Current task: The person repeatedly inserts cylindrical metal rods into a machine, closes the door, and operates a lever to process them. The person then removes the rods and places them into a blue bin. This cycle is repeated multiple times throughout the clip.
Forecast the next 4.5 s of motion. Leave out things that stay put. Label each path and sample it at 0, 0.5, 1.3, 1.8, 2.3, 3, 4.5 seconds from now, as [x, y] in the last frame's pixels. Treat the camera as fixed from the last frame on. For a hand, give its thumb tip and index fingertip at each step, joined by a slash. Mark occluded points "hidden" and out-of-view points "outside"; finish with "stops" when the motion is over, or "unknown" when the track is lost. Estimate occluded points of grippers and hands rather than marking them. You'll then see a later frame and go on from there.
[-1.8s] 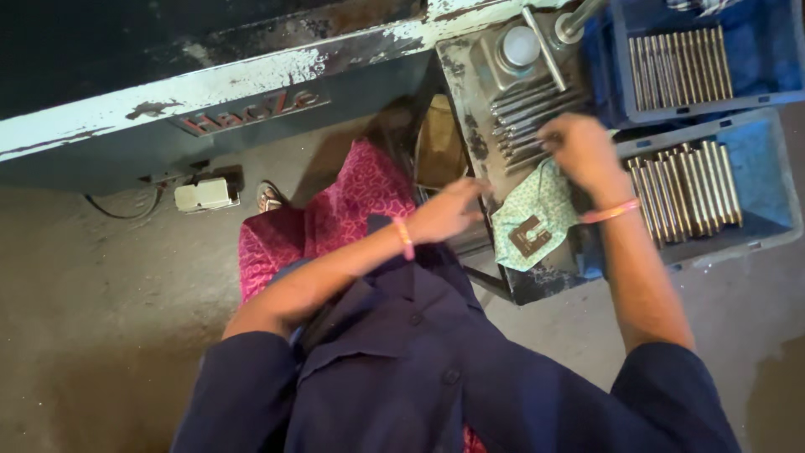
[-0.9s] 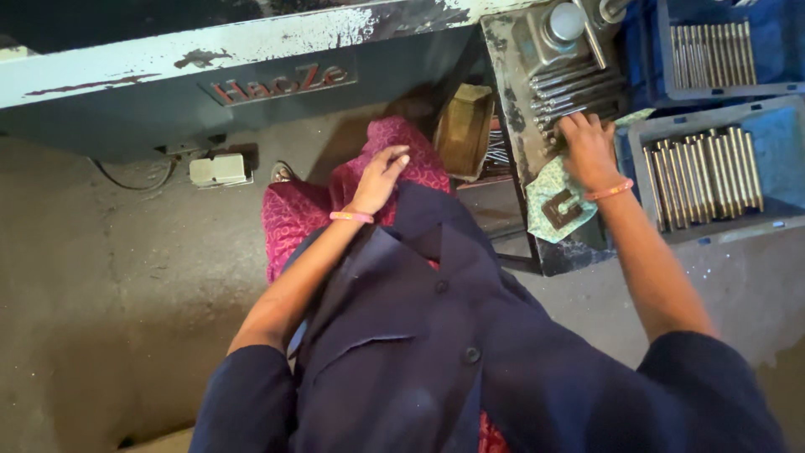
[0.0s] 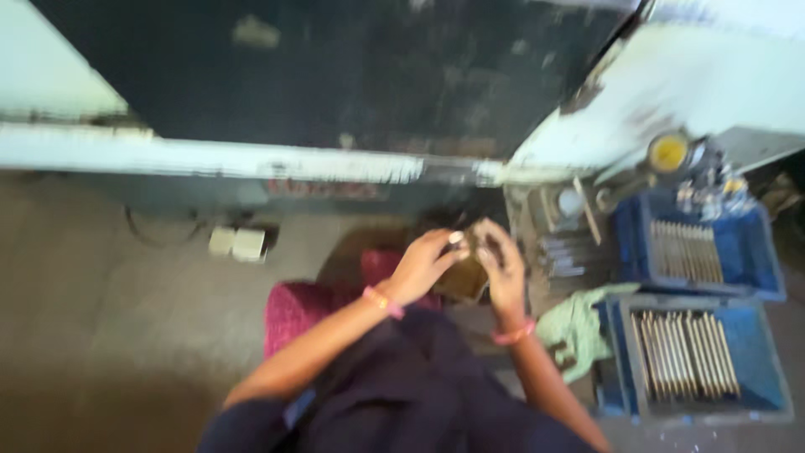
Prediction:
black sliding machine door with grid window: [340, 69] [340, 69] outside outside outside outside outside
steel rod: [468, 240] [439, 247] [501, 232] [577, 188] [557, 188] [545, 206] [604, 166]
left hand: [467, 254]/[463, 243] [457, 201]/[477, 184] outside outside outside outside outside
right hand: [481, 251]/[486, 227] [461, 211]/[450, 206] [525, 190]/[524, 184] [585, 169]/[576, 155] [566, 168]/[557, 157] [560, 199]/[552, 188] [647, 147]/[642, 138]

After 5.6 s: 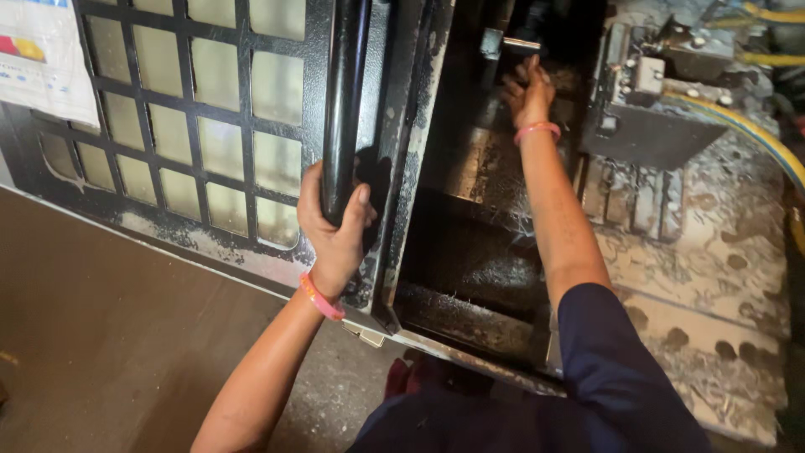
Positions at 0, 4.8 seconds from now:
black sliding machine door with grid window: [201, 132] [257, 150]
left hand: [365, 186]/[344, 160] [375, 199]/[352, 173]

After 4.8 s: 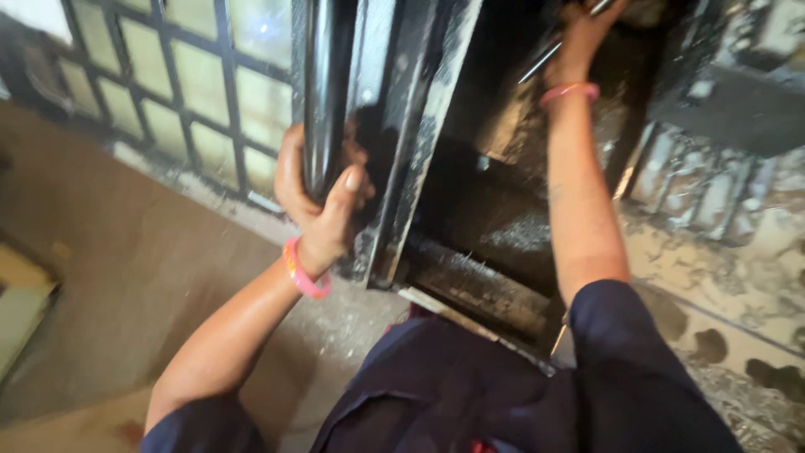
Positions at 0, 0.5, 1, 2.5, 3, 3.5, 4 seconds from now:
black sliding machine door with grid window: [208, 94] [227, 77] [259, 60] [261, 65] [221, 65] [179, 73] [283, 68]
shiny steel rod: hidden [594, 17] [627, 2] outside [804, 61] outside outside
left hand: [355, 165]/[333, 129] [368, 185]/[349, 144] [371, 204]/[351, 153] [380, 201]/[358, 147] [379, 178]/[354, 131] [362, 164]/[343, 125] [459, 258]/[411, 168]

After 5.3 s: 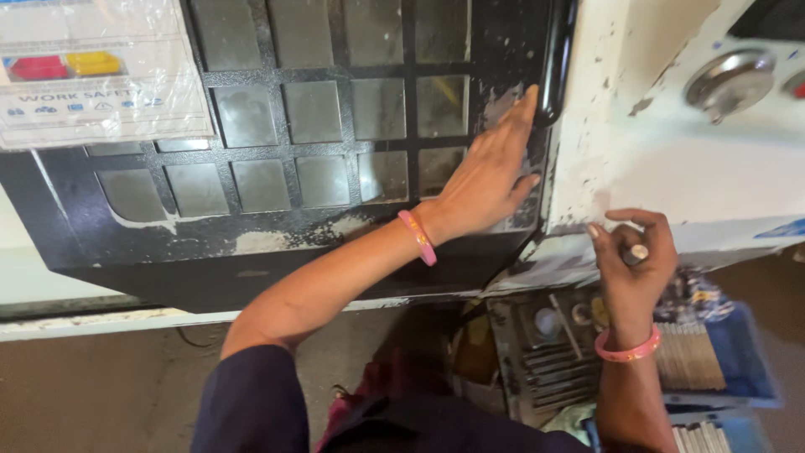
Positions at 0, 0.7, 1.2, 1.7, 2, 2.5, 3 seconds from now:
black sliding machine door with grid window: [277, 132] [298, 163] stops
shiny steel rod: [635, 254] [513, 281] [526, 279] [552, 314] [531, 308] [517, 343] [551, 328]
left hand: [535, 181]/[529, 92] [521, 296]/[523, 278] [508, 307]/[505, 283] [445, 341]/[444, 322] [463, 350]/[469, 334] [513, 359]/[523, 343] [510, 356]/[513, 331]
right hand: [591, 227]/[612, 218] [513, 293]/[512, 261] [539, 300]/[536, 279] [572, 330]/[561, 314] [526, 316]/[527, 298] [519, 330]/[503, 319] [544, 330]/[544, 315]

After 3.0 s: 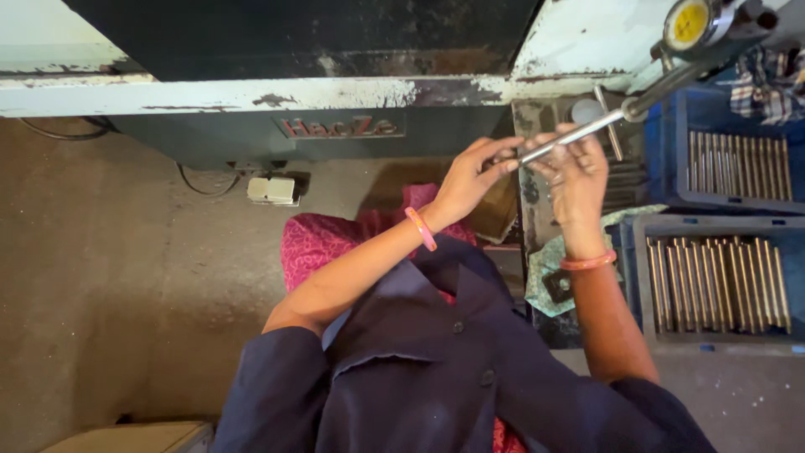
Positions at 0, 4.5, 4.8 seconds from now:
shiny steel rod: [566, 137] [648, 109] [675, 106]
left hand: [514, 166]/[522, 137] [473, 57]/outside [425, 218]/[411, 182]
right hand: [558, 146]/[561, 128] [624, 118]/[655, 94] [639, 111]/[678, 87]

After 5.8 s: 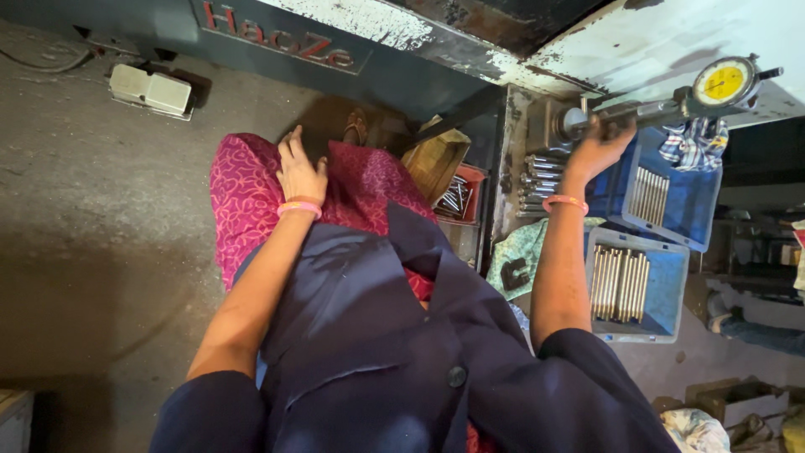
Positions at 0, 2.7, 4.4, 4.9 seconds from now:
shiny steel rod: [616, 118] [615, 129] [598, 125] [528, 235]
left hand: [325, 161]/[297, 126] [457, 39]/outside unknown
right hand: [596, 114]/[636, 107] [591, 132]/[623, 126] [587, 113]/[611, 111] [517, 248]/[522, 249]

